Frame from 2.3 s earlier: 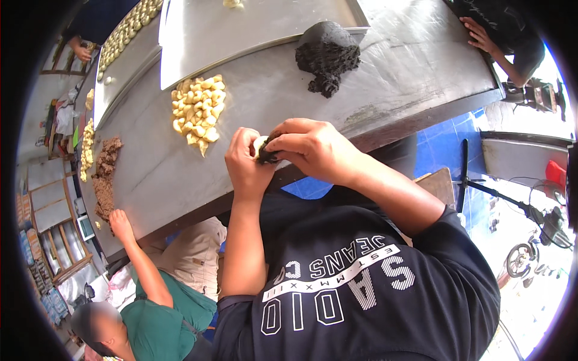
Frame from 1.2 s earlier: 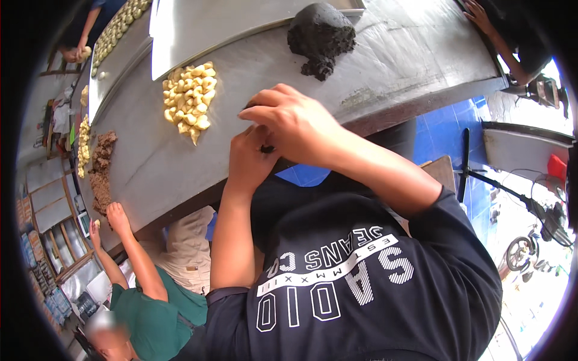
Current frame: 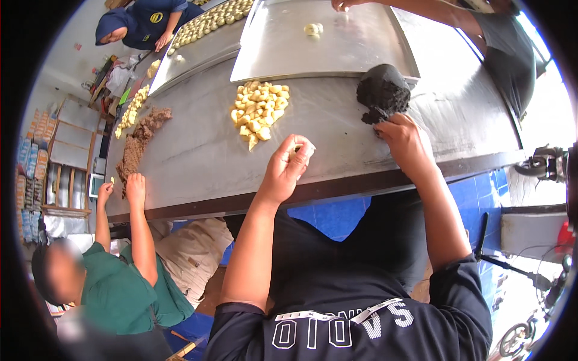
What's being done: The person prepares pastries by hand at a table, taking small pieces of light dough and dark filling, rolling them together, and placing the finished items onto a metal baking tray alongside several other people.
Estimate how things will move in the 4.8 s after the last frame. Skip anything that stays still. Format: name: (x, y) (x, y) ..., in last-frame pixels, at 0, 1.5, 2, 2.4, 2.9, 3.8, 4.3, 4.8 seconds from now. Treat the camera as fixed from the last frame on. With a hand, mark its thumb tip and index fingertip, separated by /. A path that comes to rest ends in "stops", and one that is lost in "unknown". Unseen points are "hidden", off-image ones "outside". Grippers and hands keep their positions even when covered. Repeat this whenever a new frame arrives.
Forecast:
light dough piece: (297, 149) (261, 159) (288, 159) (308, 159) (313, 164) (308, 169) (307, 172) (286, 38)
portion of dark filling: hidden (378, 133) (376, 131) (374, 129) (354, 131) (373, 126) (374, 140) (368, 141)
left hand: (307, 147)/(312, 153) (276, 148)/(282, 163) (285, 156)/(284, 173) (315, 164)/(316, 145) (312, 168)/(317, 139) (305, 167)/(299, 165) (316, 146)/(309, 148) (249, 118)/(244, 124)
right hand: (384, 135)/(380, 131) (381, 140)/(375, 132) (349, 119)/(352, 113) (378, 139)/(374, 132) (366, 136)/(358, 132) (386, 136)/(374, 128) (386, 149)/(376, 141) (375, 146)/(375, 138)

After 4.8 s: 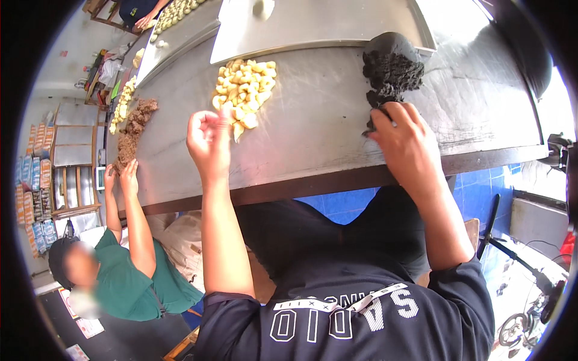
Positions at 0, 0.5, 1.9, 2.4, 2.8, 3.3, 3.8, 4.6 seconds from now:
light dough piece: hidden (281, 147) hidden (299, 149) (304, 146) (321, 124) (310, 150) (313, 152)
portion of dark filling: (373, 125) (393, 119) (386, 122) (386, 130) (358, 129) (331, 132) (319, 152) (314, 151)
left hand: (229, 107)/(225, 114) (283, 155)/(278, 138) (341, 98)/(329, 105) (290, 149)/(284, 141) (291, 142)/(290, 134) (308, 132)/(314, 113) (328, 156)/(317, 143) (344, 181)/(324, 155)
right hand: (381, 131)/(380, 122) (394, 131)/(393, 116) (390, 130)/(392, 120) (394, 140)/(382, 125) (375, 146)/(360, 133) (340, 148)/(335, 132) (334, 164)/(325, 147) (357, 131)/(349, 115)

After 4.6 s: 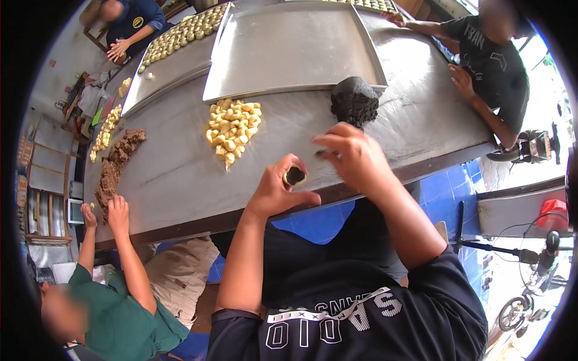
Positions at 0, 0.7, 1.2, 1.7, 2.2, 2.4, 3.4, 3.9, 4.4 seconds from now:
light dough piece: (294, 176) (278, 153) (301, 171) (295, 187) (249, 188) hidden hidden (284, 176) (283, 177)
portion of dark filling: hidden hidden hidden hidden (328, 152) (307, 111) (334, 137) (338, 133) (282, 119)
left hand: (321, 197)/(302, 178) (285, 149)/(287, 151) (324, 191)/(303, 172) (319, 199)/(298, 186) (267, 185)/(261, 193) (267, 175)/(266, 190) (288, 172)/(287, 157) (286, 184)/(284, 156) (291, 183)/(281, 158)
right hand: (328, 156)/(321, 144) (338, 150)/(341, 143) (324, 174)/(320, 163) (308, 172)/(307, 149) (328, 163)/(326, 150) (312, 135)/(312, 132) (334, 148)/(335, 144) (341, 144)/(341, 140) (292, 126)/(292, 123)

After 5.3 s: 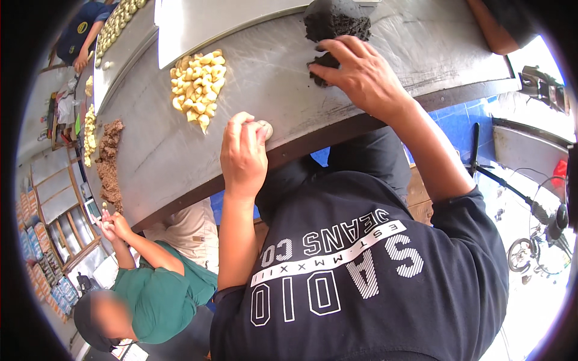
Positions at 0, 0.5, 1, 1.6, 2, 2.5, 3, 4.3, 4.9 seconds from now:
light dough piece: (263, 130) (267, 130) (250, 77) (227, 3) outside outside outside hidden hidden
light dough piece: hidden hidden hidden (240, 124) (250, 113) (250, 118) (259, 113) hidden (252, 127)
portion of dark filling: (323, 69) (322, 64) (309, 68) (351, 67) (326, 69) (326, 81) (256, 40) (330, 79) (345, 83)
left hand: (263, 127)/(257, 124) (267, 103)/(256, 109) (210, 98)/(196, 97) (234, 122)/(229, 117) (242, 114)/(249, 105) (258, 121)/(254, 111) (258, 116)/(252, 110) (273, 79)/(263, 89) (243, 120)/(235, 119)
right hand: (336, 83)/(322, 69) (337, 86)/(330, 83) (328, 85)/(317, 78) (360, 78)/(345, 65) (328, 84)/(332, 73) (333, 91)/(329, 83) (257, 54)/(262, 52) (339, 87)/(334, 79) (344, 95)/(337, 78)

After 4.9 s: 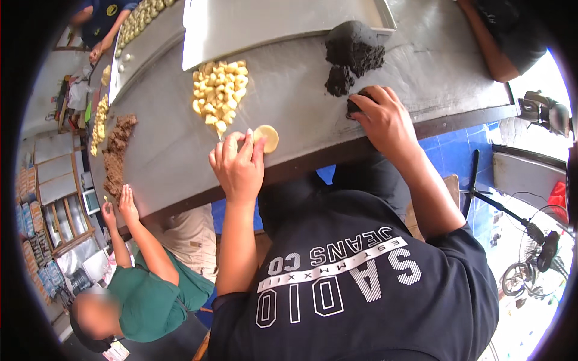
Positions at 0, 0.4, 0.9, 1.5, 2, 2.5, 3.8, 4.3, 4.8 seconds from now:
light dough piece: (266, 139) (269, 134) (278, 138) (286, 152) (283, 143) (279, 139) (260, 147) (263, 148) (275, 142)
portion of dark filling: (356, 105) (317, 121) (287, 138) (286, 152) (284, 143) hidden (260, 145) hidden hidden
portion of dark filling: hidden hidden hidden hidden hidden hidden (336, 88) (310, 97) (338, 101)
left hand: (258, 131)/(250, 130) (257, 131)/(252, 123) (297, 138)/(287, 128) (315, 170)/(294, 147) (305, 151)/(294, 136) (284, 129)/(289, 134) (289, 147)/(273, 149) (290, 143)/(275, 149) (289, 137)/(288, 135)
right hand: (354, 116)/(349, 99) (321, 134)/(312, 119) (301, 150)/(291, 138) (298, 147)/(285, 123) (345, 103)/(338, 95) (333, 114)/(330, 110) (342, 90)/(333, 80) (318, 95)/(318, 94) (339, 115)/(333, 103)

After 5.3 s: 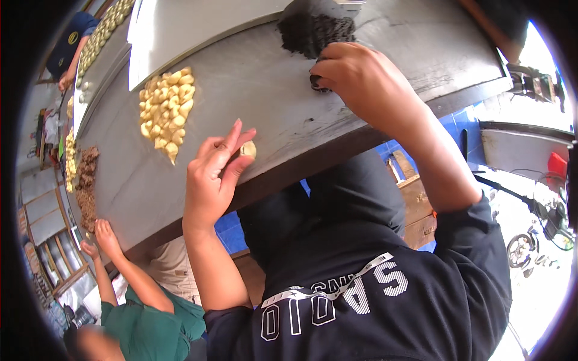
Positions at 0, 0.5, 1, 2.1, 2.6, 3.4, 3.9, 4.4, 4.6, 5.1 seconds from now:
light dough piece: (247, 150) (248, 158) (241, 161) (245, 159) (243, 159) (203, 79) (189, 6) (189, 6) (189, 6) hidden
light dough piece: hidden hidden hidden hidden hidden hidden (151, 148) (209, 137) (222, 146) (235, 146)
portion of dark filling: (319, 79) (308, 98) (322, 90) (322, 95) (321, 94) (321, 94) (330, 87) (322, 96) (346, 98) (332, 90)
left hand: (248, 152)/(240, 115) (248, 161)/(236, 134) (245, 169)/(238, 156) (248, 157)/(235, 158) (237, 147)/(230, 143) (202, 115)/(164, 80) (155, 147)/(152, 141) (212, 136)/(212, 123) (229, 147)/(224, 132) (246, 151)/(239, 137)
right hand: (330, 84)/(319, 74) (314, 112)/(303, 99) (335, 106)/(316, 94) (334, 100)/(315, 87) (344, 76)/(330, 55) (371, 81)/(356, 75) (336, 99)/(326, 78) (325, 102)/(322, 89) (345, 104)/(340, 86) (336, 100)/(332, 84)

